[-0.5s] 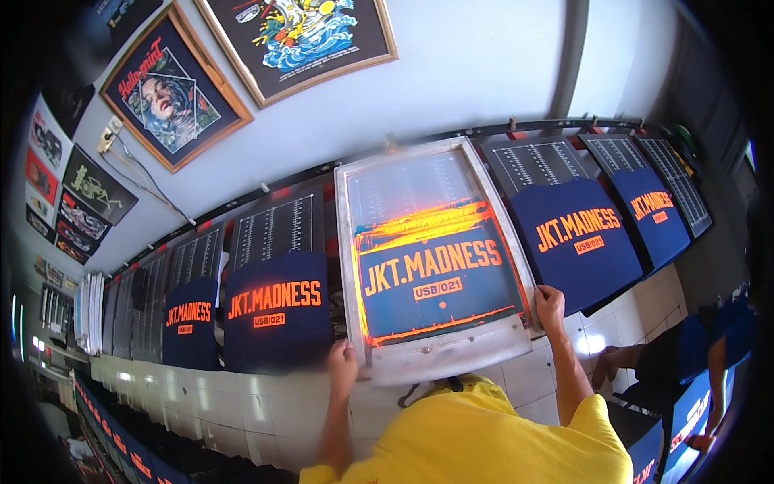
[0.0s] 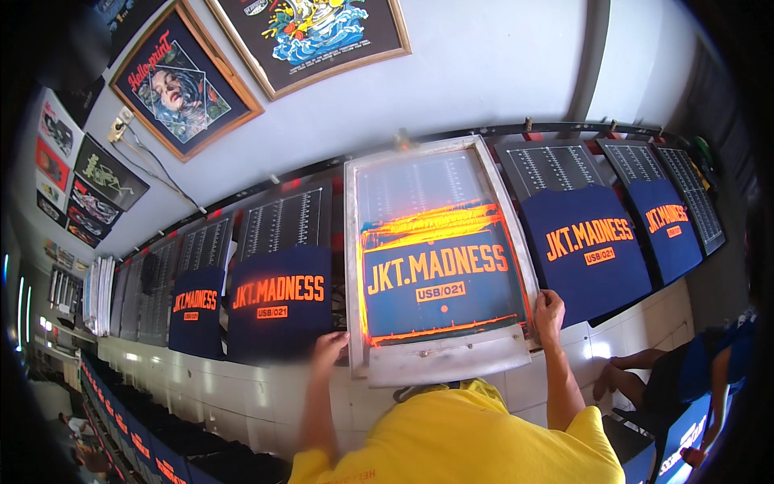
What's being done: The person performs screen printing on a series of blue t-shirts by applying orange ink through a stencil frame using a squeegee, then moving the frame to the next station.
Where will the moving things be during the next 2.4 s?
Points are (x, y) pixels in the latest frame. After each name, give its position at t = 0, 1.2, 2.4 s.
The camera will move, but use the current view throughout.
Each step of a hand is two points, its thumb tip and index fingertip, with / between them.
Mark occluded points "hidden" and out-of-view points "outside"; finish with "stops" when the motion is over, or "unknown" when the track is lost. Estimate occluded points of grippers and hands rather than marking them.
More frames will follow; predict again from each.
aluminum screen printing frame with orange ink: (435, 257) (350, 274) (289, 282)
left hand: (347, 334)/(351, 335) (279, 339)/(285, 338) (234, 330)/(240, 332)
right hand: (542, 293)/(542, 291) (480, 319)/(481, 313) (387, 319)/(389, 314)

